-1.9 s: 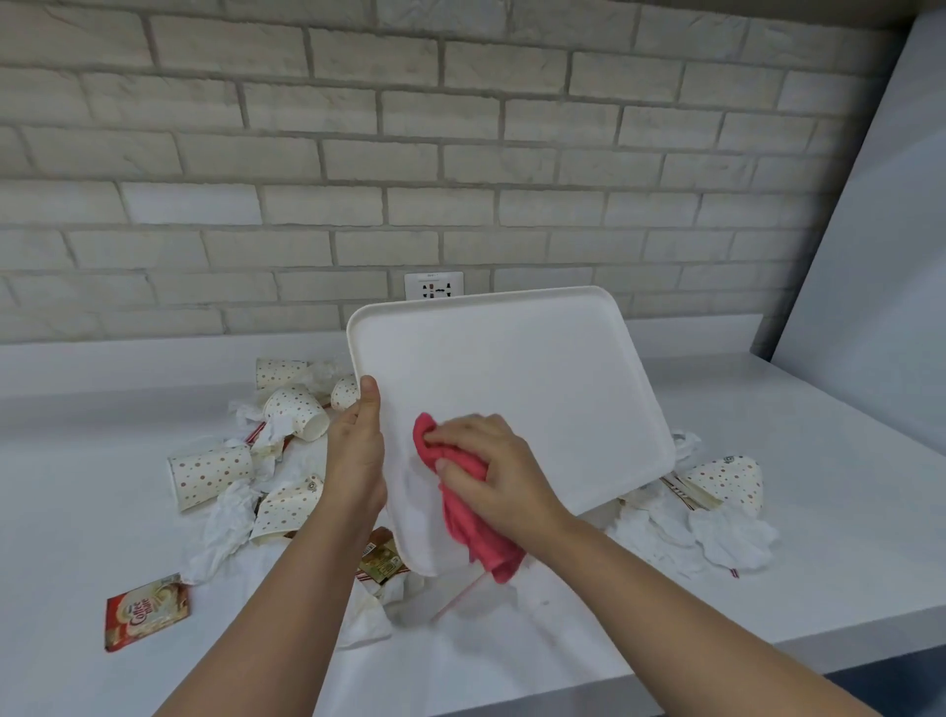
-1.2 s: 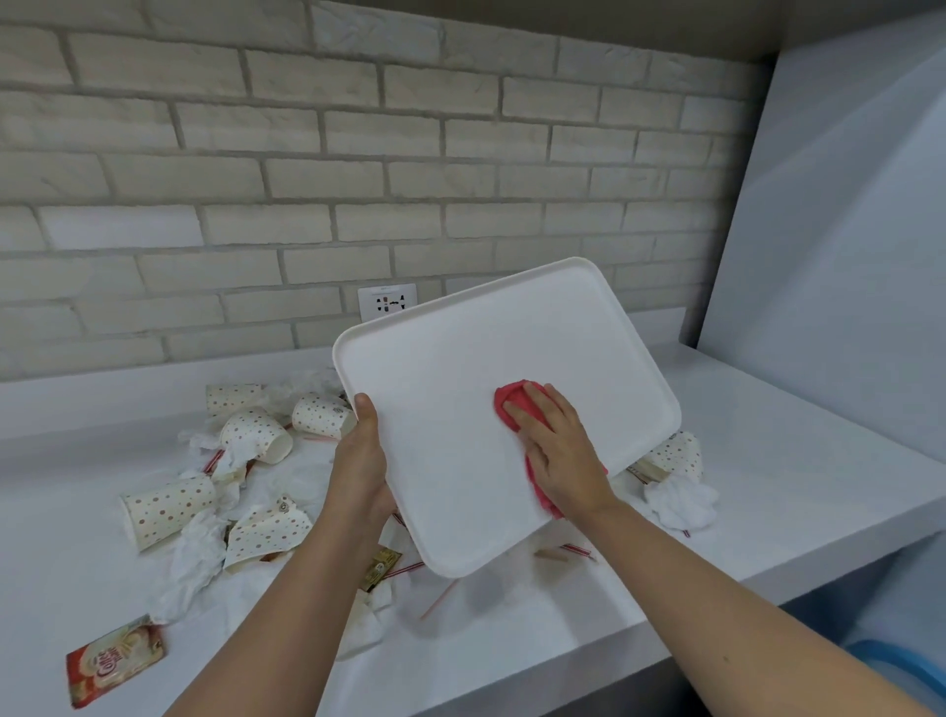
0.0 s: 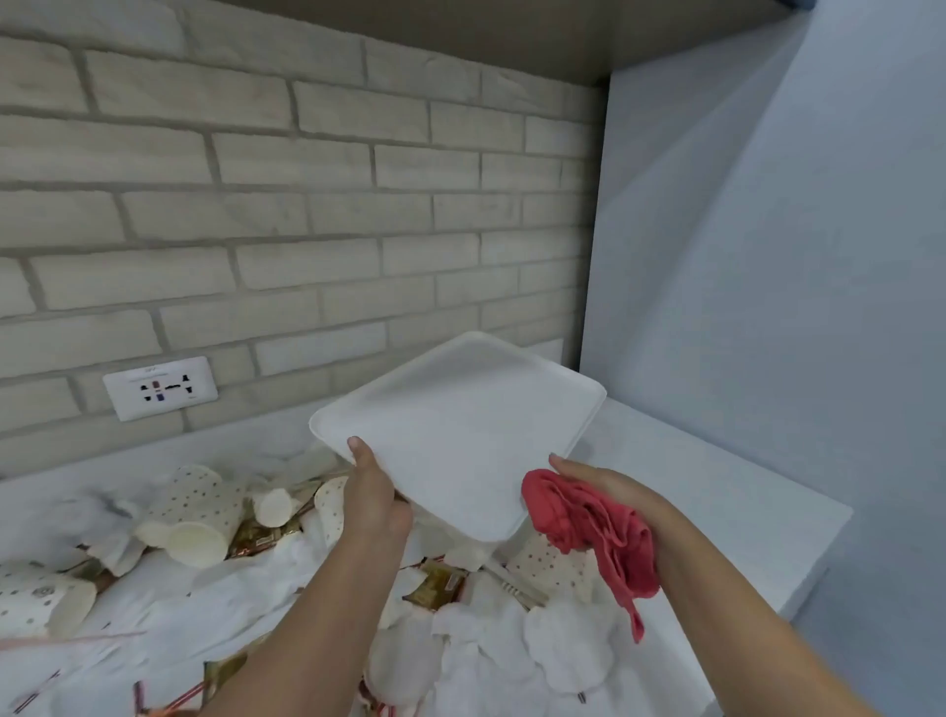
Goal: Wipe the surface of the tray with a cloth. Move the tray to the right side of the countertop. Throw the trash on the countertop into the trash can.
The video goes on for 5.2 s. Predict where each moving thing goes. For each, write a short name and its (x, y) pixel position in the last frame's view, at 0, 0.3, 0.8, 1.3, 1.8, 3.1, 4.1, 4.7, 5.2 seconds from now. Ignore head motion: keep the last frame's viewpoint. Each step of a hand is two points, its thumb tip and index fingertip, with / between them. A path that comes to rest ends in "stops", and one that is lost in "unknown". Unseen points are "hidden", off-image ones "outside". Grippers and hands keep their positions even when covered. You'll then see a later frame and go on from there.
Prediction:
white tray: (461, 429) (520, 420) (539, 419) (533, 425) (542, 421) stops
red cloth: (594, 532) (620, 487) (604, 460) (576, 472) (578, 473) (629, 509) stops
flattened polka-dot paper cup: (550, 566) (550, 566) (550, 566) (550, 566) (550, 566) (554, 563) (674, 534) outside outside
long white tissue: hidden (484, 542) (484, 542) (484, 542) (484, 542) (470, 522) (610, 528) outside outside
left hand: (360, 436)/(389, 433) (432, 409)/(457, 416) (497, 426)/(503, 422) (490, 463)/(496, 455) (496, 456)/(483, 443) (490, 490)/(506, 472) (575, 517)/(593, 479) outside outside/(751, 712)
right hand: (544, 464)/(540, 499) (585, 451)/(580, 467) (582, 447)/(582, 453) (568, 449)/(567, 450) (567, 447)/(569, 452) (551, 546)/(556, 503) (666, 540)/(681, 478) outside outside/(767, 706)

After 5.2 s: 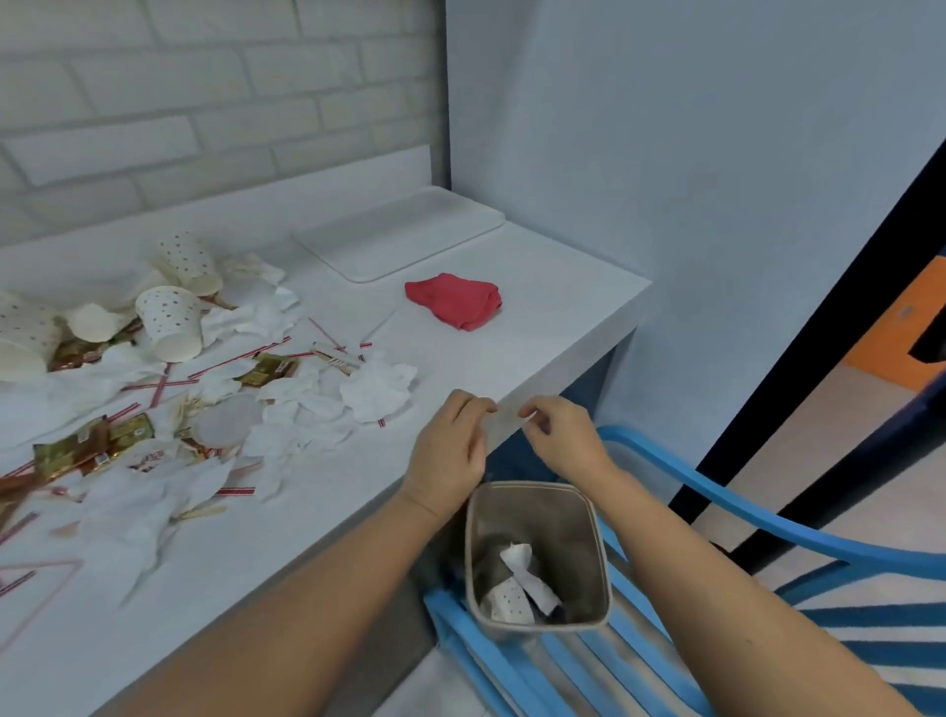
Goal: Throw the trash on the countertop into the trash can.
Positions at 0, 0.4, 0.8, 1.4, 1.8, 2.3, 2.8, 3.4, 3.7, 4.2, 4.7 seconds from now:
rounded white tissue: (377, 389) (377, 389) (364, 388) (399, 311) (502, 393) (531, 539) (512, 575) stops
small white tissue: (303, 418) (303, 418) (297, 398) (259, 307) (489, 389) (532, 548) (513, 570) hidden hidden hidden hidden
crumpled white tissue: hidden hidden hidden hidden (304, 394) (304, 394) (304, 394) (326, 401) (326, 398) (293, 347) (316, 349)
white plastic fork: hidden hidden hidden hidden (365, 369) (365, 369) (365, 369) (365, 369) (361, 368) (363, 363) (383, 346)
left hand: (475, 426)/(491, 410) (341, 403)/(311, 379) (288, 423)/(301, 409) (252, 312)/(258, 291) (470, 376)/(479, 367) (529, 501)/(525, 474) (463, 393)/(469, 379) (296, 397)/(318, 367) (303, 398)/(313, 383) (271, 352)/(279, 349) (304, 350)/(305, 363)
right hand: (528, 419)/(520, 411) (378, 381)/(370, 363) (368, 398)/(370, 376) (396, 311)/(399, 315) (504, 390)/(508, 378) (545, 520)/(549, 495) (477, 415)/(479, 423) (352, 365)/(340, 325) (354, 381)/(338, 330) (354, 353)/(355, 347) (373, 320)/(375, 324)

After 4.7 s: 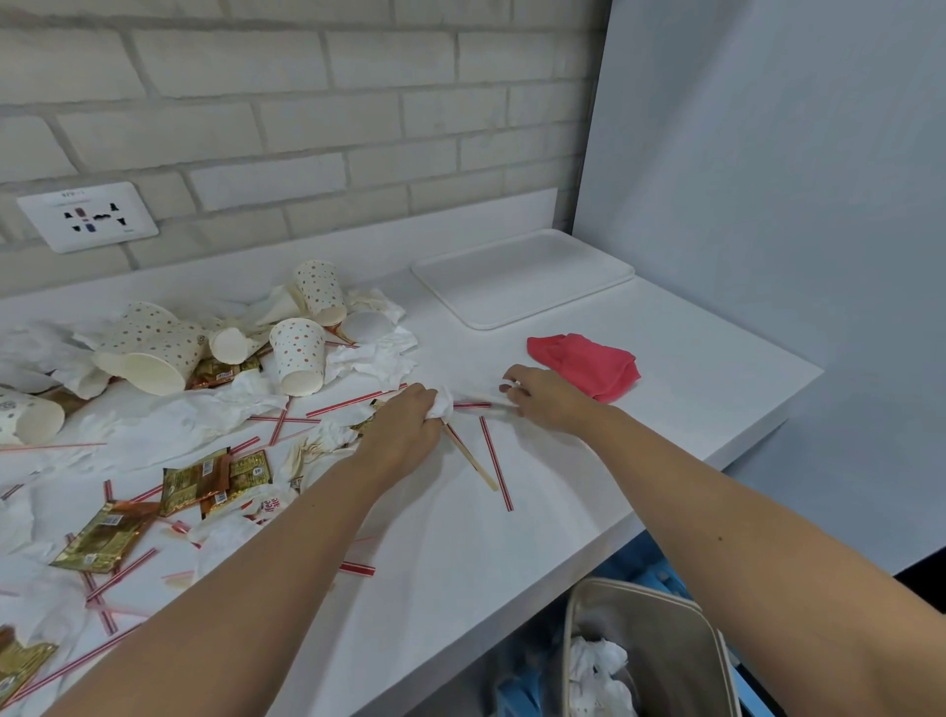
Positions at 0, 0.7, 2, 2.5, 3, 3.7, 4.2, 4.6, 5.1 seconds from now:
crumpled white tissue: (439, 404) (605, 438) (603, 691) stops
white plastic fork: (495, 399) (632, 432) hidden hidden hidden hidden hidden hidden hidden
red and pink straws: hidden (461, 409) (461, 409) (463, 404) (455, 393) (465, 375) (527, 320) (690, 489) outside
red straw and wooden stirrer: (488, 461) (488, 461) (488, 461) (493, 457) (484, 429) (515, 421) (610, 403) (727, 513) outside
left hand: (437, 413)/(434, 426) (624, 418)/(634, 436) (560, 434)/(567, 435) (425, 400)/(435, 394) (422, 397)/(419, 398) (429, 386)/(432, 378) (502, 347)/(509, 342) (669, 523)/(692, 537) (654, 640)/(659, 613)
right hand: (507, 386)/(505, 387) (636, 429)/(623, 448) (601, 521)/(612, 544) (471, 462)/(501, 459) (531, 436)/(521, 426) (548, 446)/(541, 449) (609, 424)/(587, 420) (706, 524)/(687, 524) (718, 653)/(697, 626)

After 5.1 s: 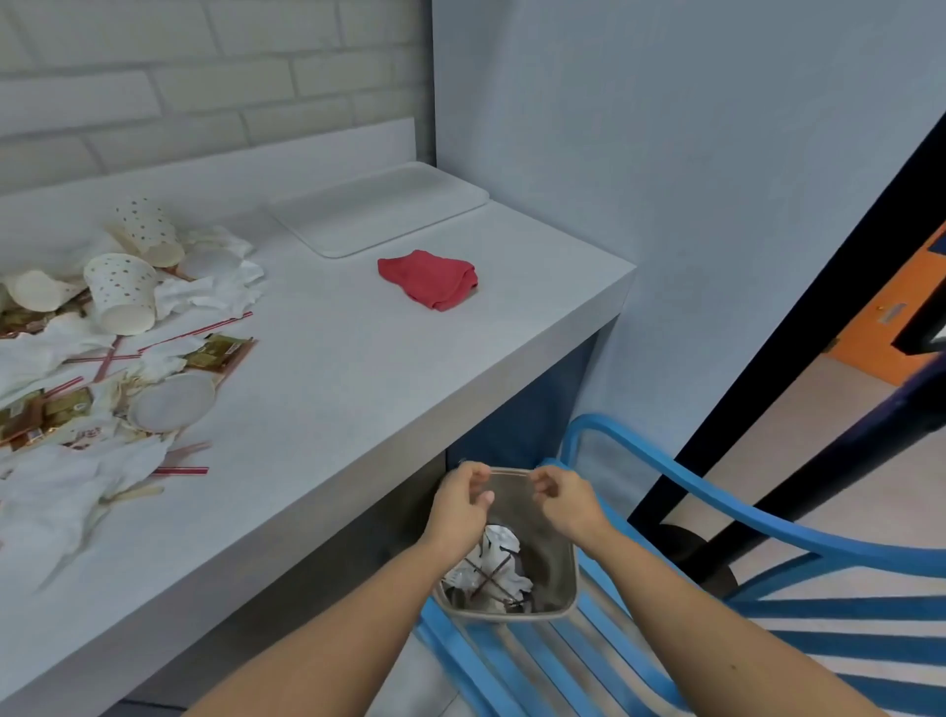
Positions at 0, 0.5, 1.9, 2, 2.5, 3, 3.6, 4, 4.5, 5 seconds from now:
large white tissue: (67, 495) (67, 495) outside outside (120, 265) (501, 370) (494, 487) (483, 565) stops
round plastic lid: (173, 401) (173, 401) (177, 397) (174, 382) (274, 307) (528, 407) (545, 507) (492, 554) (492, 554) hidden
left hand: (487, 495)/(493, 474) (403, 391)/(413, 383) outside outside (79, 251)/(110, 302) (486, 334)/(515, 351) (496, 471)/(501, 469) (474, 486)/(491, 472) (418, 409)/(435, 398) (123, 457)/(135, 430)
right hand: (541, 495)/(529, 481) (413, 393)/(406, 399) (144, 392)/(171, 356) (143, 365)/(159, 342) (242, 278)/(244, 267) (505, 375)/(510, 373) (555, 485)/(549, 478) (532, 479)/(524, 477) (427, 407)/(436, 422) (250, 394)/(219, 384)

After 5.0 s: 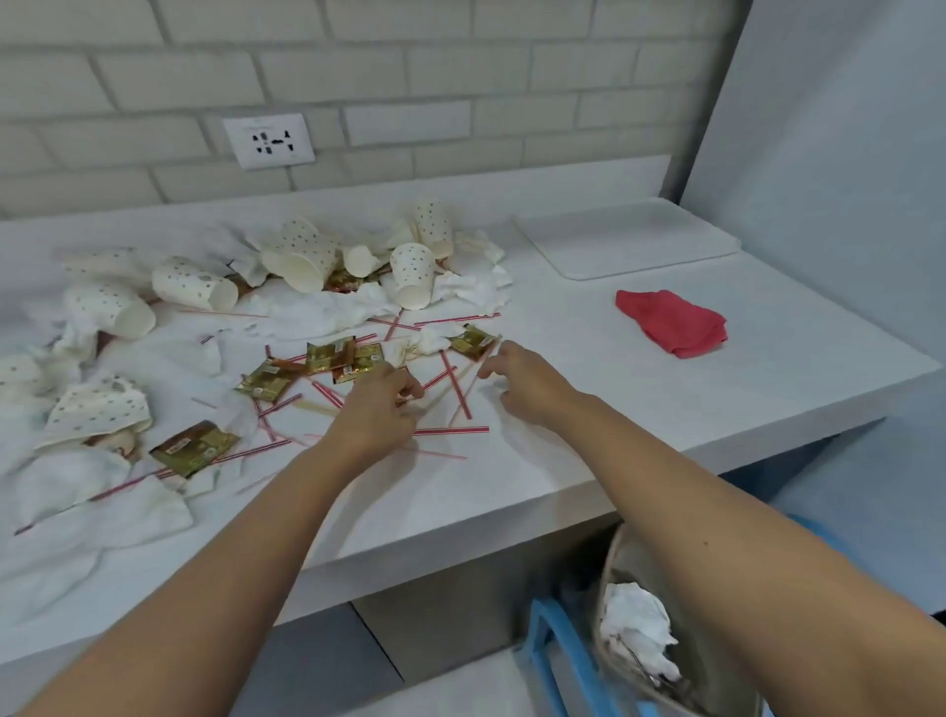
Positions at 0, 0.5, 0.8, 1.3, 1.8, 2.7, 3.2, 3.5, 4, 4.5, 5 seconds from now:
pink straw and wooden stirrer: (421, 451) (395, 450) (385, 452) (399, 341) (470, 232) (737, 477) (686, 669) (686, 669) hidden hidden hidden
bunch of red straws and stirrer: (457, 384) (421, 400) (431, 401) (451, 391) (495, 347) (807, 490) (733, 691) (733, 691) hidden hidden hidden
wide crumpled white tissue: (103, 517) (103, 517) (103, 517) (103, 517) (103, 517) (103, 517) (103, 517) (103, 517) (103, 517) (103, 517) (86, 495)
left hand: (411, 410)/(420, 390) (355, 435)/(358, 429) (356, 423)/(368, 415) (359, 362)/(381, 354) (440, 246)/(451, 273) (743, 504)/(750, 500) (721, 514)/(723, 488) (719, 454)/(717, 465) (427, 374)/(425, 390) (73, 463)/(107, 442) (87, 489)/(79, 478)
right hand: (506, 388)/(480, 371) (462, 385)/(444, 389) (468, 381)/(453, 377) (492, 398)/(483, 391) (541, 384)/(523, 371) (773, 484)/(754, 491) (768, 504)/(733, 515) (744, 427)/(708, 466) (438, 361)/(431, 406) (108, 513)/(105, 480) (139, 464)/(124, 458)

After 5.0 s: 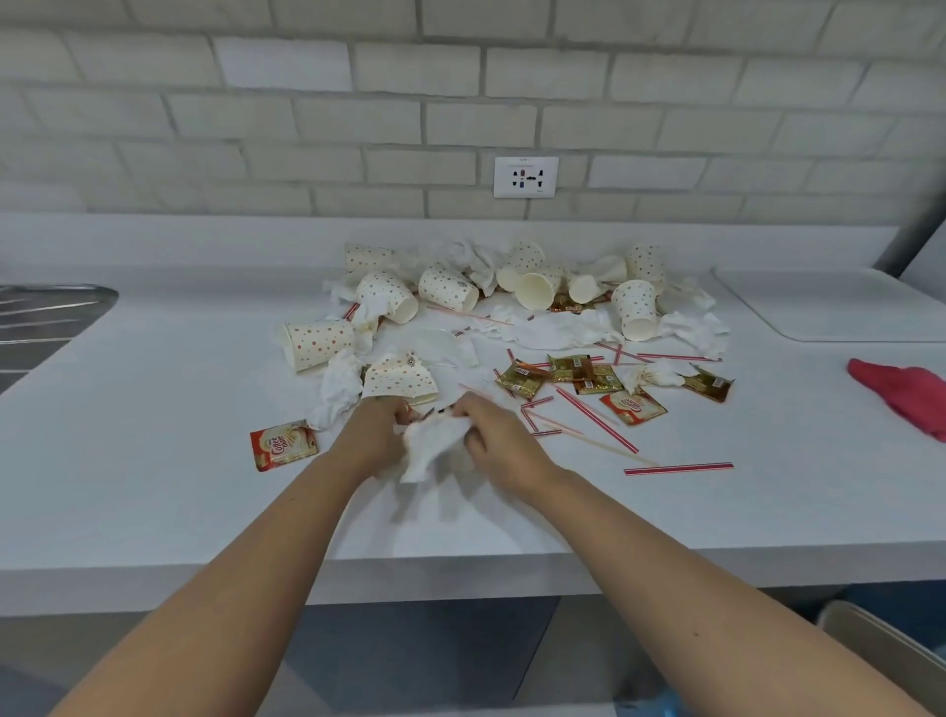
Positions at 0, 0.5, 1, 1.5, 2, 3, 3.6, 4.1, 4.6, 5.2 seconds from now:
wide crumpled white tissue: (433, 444) (508, 369) (755, 413) outside outside outside hidden hidden hidden hidden
thin red straw: hidden hidden hidden hidden hidden hidden hidden (488, 368) (449, 312) (443, 317)
red striped straws: (517, 436) (517, 436) (517, 436) (517, 436) (517, 436) (517, 436) (517, 436) (503, 409) (494, 408) (491, 403)
left hand: (406, 439)/(404, 428) (436, 345)/(436, 342) (704, 382)/(701, 374) outside outside/(925, 640) (719, 396)/(727, 391) (504, 438)/(497, 409) (447, 405)/(459, 383) (419, 366)/(434, 350) (419, 370)/(432, 356)
right hand: (468, 428)/(453, 420) (559, 356)/(525, 350) (759, 401)/(789, 353) outside outside (744, 442)/(723, 439) (565, 408)/(552, 407) (544, 413)/(544, 399) (529, 400)/(526, 392) (533, 410)/(528, 410)

